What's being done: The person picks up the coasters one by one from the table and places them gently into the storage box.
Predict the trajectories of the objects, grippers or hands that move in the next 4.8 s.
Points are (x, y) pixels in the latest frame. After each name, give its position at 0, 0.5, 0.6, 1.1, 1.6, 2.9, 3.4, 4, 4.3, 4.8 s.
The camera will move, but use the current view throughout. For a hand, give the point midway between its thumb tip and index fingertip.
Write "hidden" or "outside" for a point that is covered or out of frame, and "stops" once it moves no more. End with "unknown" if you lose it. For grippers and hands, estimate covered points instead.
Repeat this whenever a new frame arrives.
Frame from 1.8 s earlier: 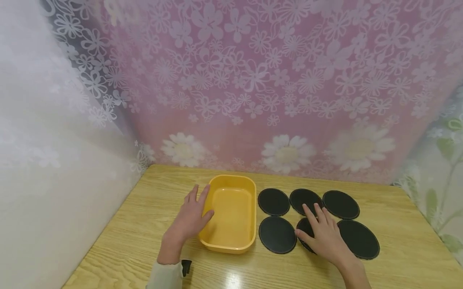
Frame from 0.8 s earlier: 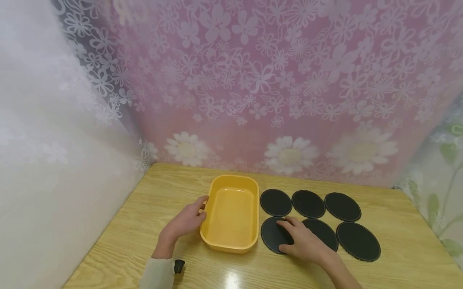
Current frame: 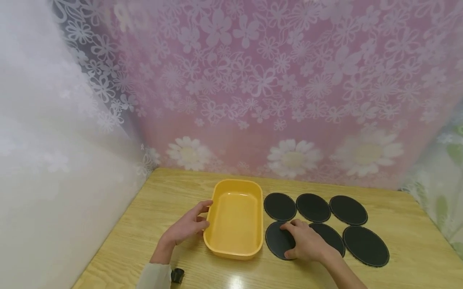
round black coaster: (283, 240) (283, 240) (284, 240) (286, 243) (282, 234) (254, 219) (237, 219) (229, 216) stops
right hand: (286, 241) (287, 238) (288, 237) (297, 231) (298, 221) (273, 212) (253, 211) (242, 210) stops

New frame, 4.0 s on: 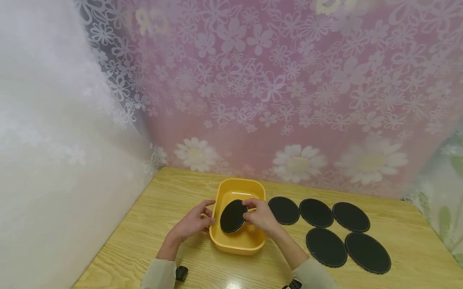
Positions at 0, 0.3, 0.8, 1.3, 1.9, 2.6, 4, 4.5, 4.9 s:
right hand: (247, 210) (248, 211) (248, 209) (249, 208) (258, 209) (308, 207) (333, 235) (332, 235) (329, 237)

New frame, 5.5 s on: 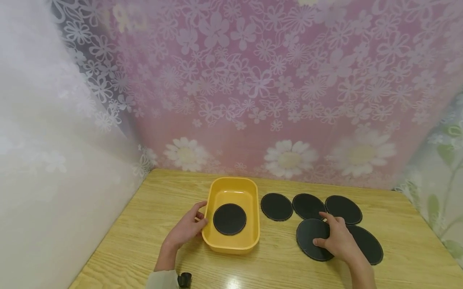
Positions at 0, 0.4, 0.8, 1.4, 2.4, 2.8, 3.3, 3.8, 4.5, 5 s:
round black coaster: (315, 239) (319, 240) (319, 239) (306, 230) (288, 211) (288, 210) (287, 203) (282, 209) (271, 211) (251, 213)
right hand: (319, 226) (327, 224) (332, 224) (322, 217) (308, 206) (307, 205) (305, 199) (300, 203) (289, 206) (266, 206)

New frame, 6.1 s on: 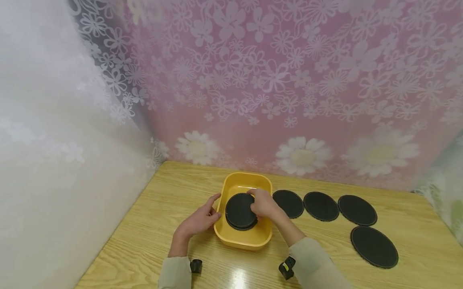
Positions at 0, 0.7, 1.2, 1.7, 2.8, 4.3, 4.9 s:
right hand: (254, 199) (254, 205) (255, 207) (254, 200) (330, 200) (375, 237) (377, 240)

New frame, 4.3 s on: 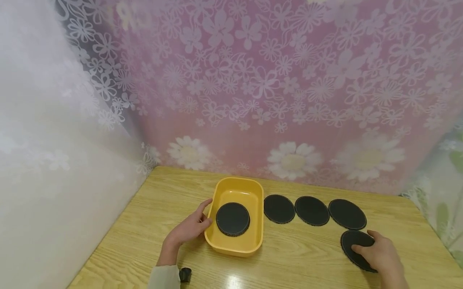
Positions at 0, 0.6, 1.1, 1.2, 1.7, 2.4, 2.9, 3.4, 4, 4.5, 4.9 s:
round black coaster: (362, 250) (362, 252) (361, 251) (360, 251) (359, 251) (344, 232) (336, 219) (316, 208) (288, 211) (259, 206) (238, 211)

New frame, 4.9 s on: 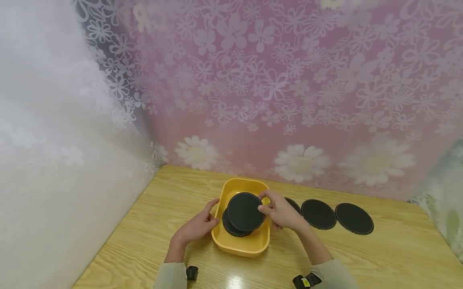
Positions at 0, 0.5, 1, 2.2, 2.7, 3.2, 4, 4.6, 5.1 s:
round black coaster: (246, 211) (239, 217) stops
right hand: (262, 204) (253, 208) (256, 210) (254, 210) (257, 202) (276, 204) (306, 212) stops

